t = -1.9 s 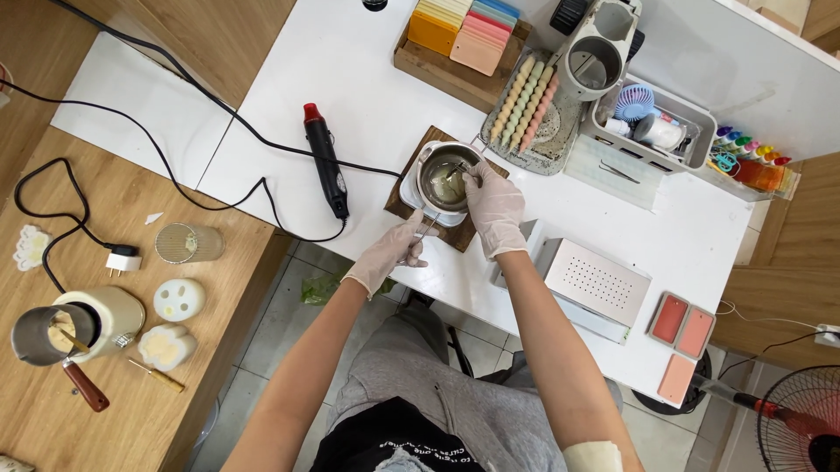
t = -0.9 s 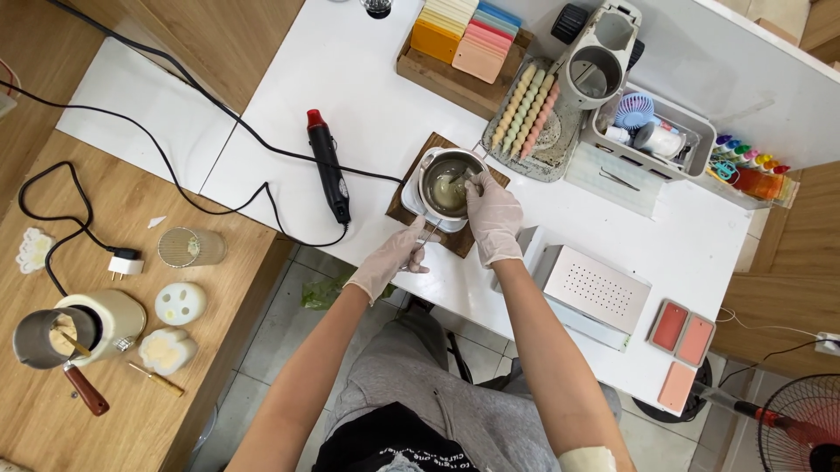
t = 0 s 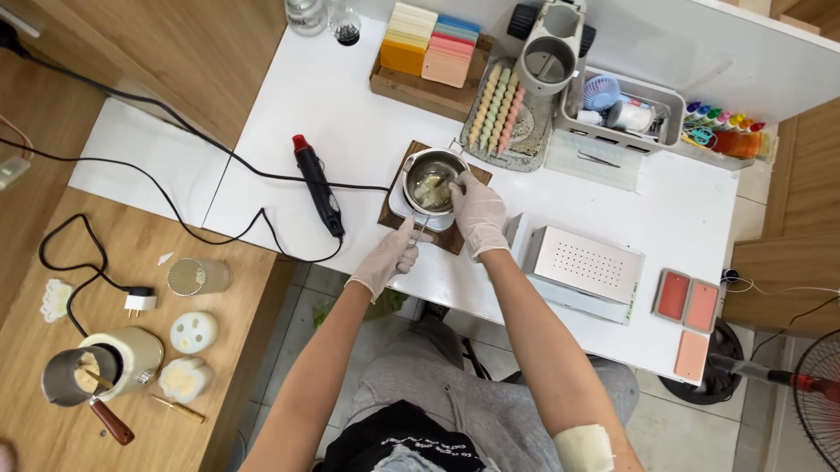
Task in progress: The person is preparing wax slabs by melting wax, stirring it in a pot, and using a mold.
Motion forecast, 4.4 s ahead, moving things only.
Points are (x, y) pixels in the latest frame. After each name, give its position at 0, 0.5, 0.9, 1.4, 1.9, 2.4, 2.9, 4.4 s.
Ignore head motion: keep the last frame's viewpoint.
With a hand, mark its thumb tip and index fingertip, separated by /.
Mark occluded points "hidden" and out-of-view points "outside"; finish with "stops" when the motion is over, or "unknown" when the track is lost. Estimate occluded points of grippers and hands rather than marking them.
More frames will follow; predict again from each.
small metal stirring spoon: (442, 182) (442, 190) (439, 185) (436, 184) (430, 174) (428, 177) (424, 191) (436, 185)
right hand: (450, 187)/(458, 186) (447, 193)/(453, 188) (443, 190)/(449, 190) (443, 187)/(451, 188) (439, 183)/(445, 183) (432, 184)/(438, 183) (429, 193)/(437, 192) (443, 191)/(450, 192)

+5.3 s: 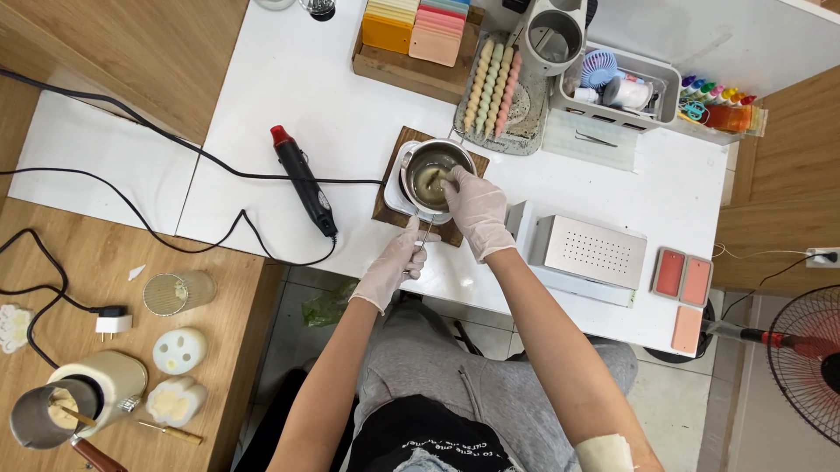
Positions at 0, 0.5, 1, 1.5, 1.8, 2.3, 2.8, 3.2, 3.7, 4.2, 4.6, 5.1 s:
right hand: (443, 185)/(450, 181) (440, 183)/(447, 179) (440, 179)/(448, 175) (437, 183)/(442, 179) (435, 183)/(443, 181) (446, 177)/(452, 169) (446, 177)/(453, 174) (446, 177)/(453, 175) (451, 176)/(458, 175) (455, 175)/(461, 174) (456, 174)/(464, 173) (460, 185)/(465, 166)

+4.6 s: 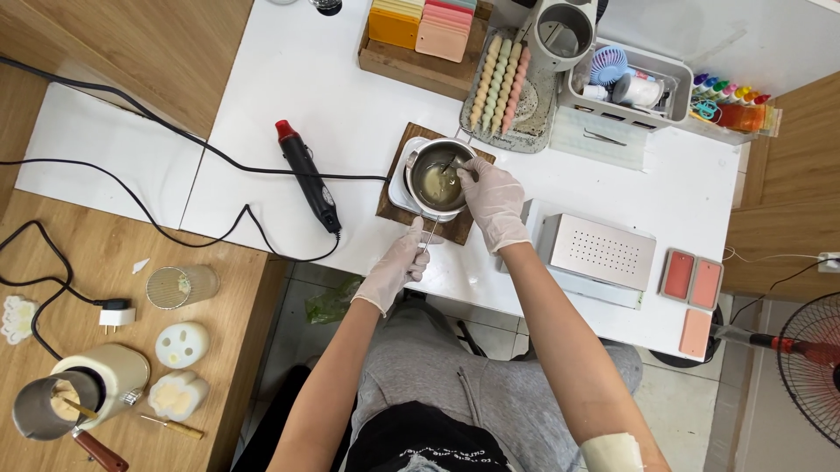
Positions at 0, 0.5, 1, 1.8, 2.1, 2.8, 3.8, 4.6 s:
small metal stirring spoon: (449, 168) (453, 166) (452, 172) (441, 181) (439, 181) (422, 173) stops
left hand: (418, 218)/(442, 244) (417, 219)/(439, 243) (414, 216)/(437, 242) (412, 219)/(435, 243) (412, 227)/(434, 249) (406, 225)/(424, 243) outside/(777, 379) (593, 263)/(601, 228)
right hand: (459, 173)/(468, 172) (463, 184)/(468, 164) (462, 178)/(465, 179) (451, 180)/(459, 183) (448, 183)/(466, 175) (548, 305)/(538, 293) (548, 354)/(543, 353) (626, 249)/(642, 238)

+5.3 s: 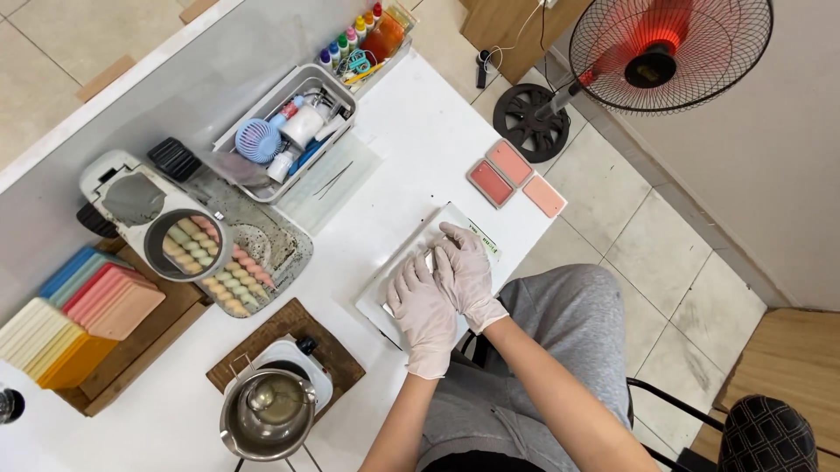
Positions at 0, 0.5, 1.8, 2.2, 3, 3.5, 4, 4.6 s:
gray mold with light pink wax slab: (509, 163) (509, 163) (509, 163) (515, 156) (572, 153) (675, 332) (726, 396) (716, 390)
left hand: (439, 277)/(430, 250) (442, 279)/(424, 253) (426, 241)/(405, 241) (425, 240)/(411, 243) (446, 245)/(425, 242) (547, 285)/(544, 253) (566, 333)/(569, 298) (561, 335)/(575, 296)
right hand: (440, 252)/(435, 244) (435, 254)/(440, 215) (519, 161)/(516, 147) (507, 149)/(506, 143) (549, 136)/(545, 134) (584, 237)/(568, 225) (610, 272)/(594, 275) (602, 263)/(586, 262)

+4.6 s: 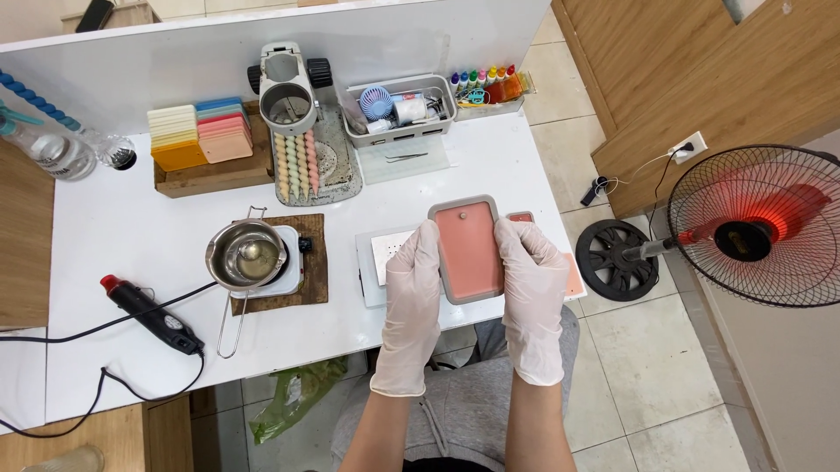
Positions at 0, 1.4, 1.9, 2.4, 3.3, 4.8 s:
gray mold with light pink wax slab: (469, 249) (473, 254) (466, 259) (460, 257) (455, 246) (408, 269)
left hand: (425, 229)/(461, 225) (434, 237)/(458, 236) (432, 237)/(456, 237) (426, 232)/(448, 234) (401, 234)/(437, 223) (353, 247)/(393, 228)
right hand: (504, 228)/(496, 226) (522, 226)/(519, 219) (509, 232)/(505, 223) (501, 235)/(497, 225) (501, 232)/(488, 235) (483, 220)/(451, 224)

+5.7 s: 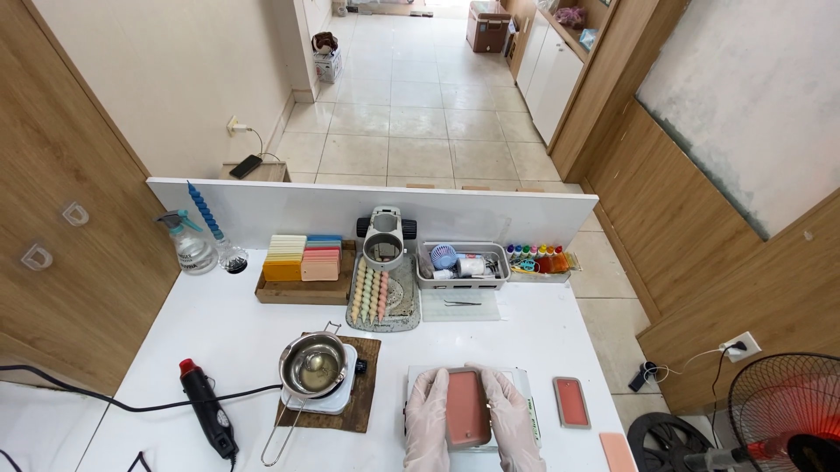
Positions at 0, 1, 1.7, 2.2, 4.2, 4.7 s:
gray mold with light pink wax slab: (466, 408) (472, 416) (478, 431) (475, 431) (494, 372) (498, 362)
left hand: (439, 372)/(447, 371) (449, 379)/(455, 376) (462, 389)/(468, 387) (460, 390)/(464, 391) unknown
right hand: (487, 373)/(471, 370) (492, 379)/(480, 378) (489, 384)/(479, 382) (488, 386)/(474, 384) (541, 363)/(510, 352) (543, 352)/(513, 344)

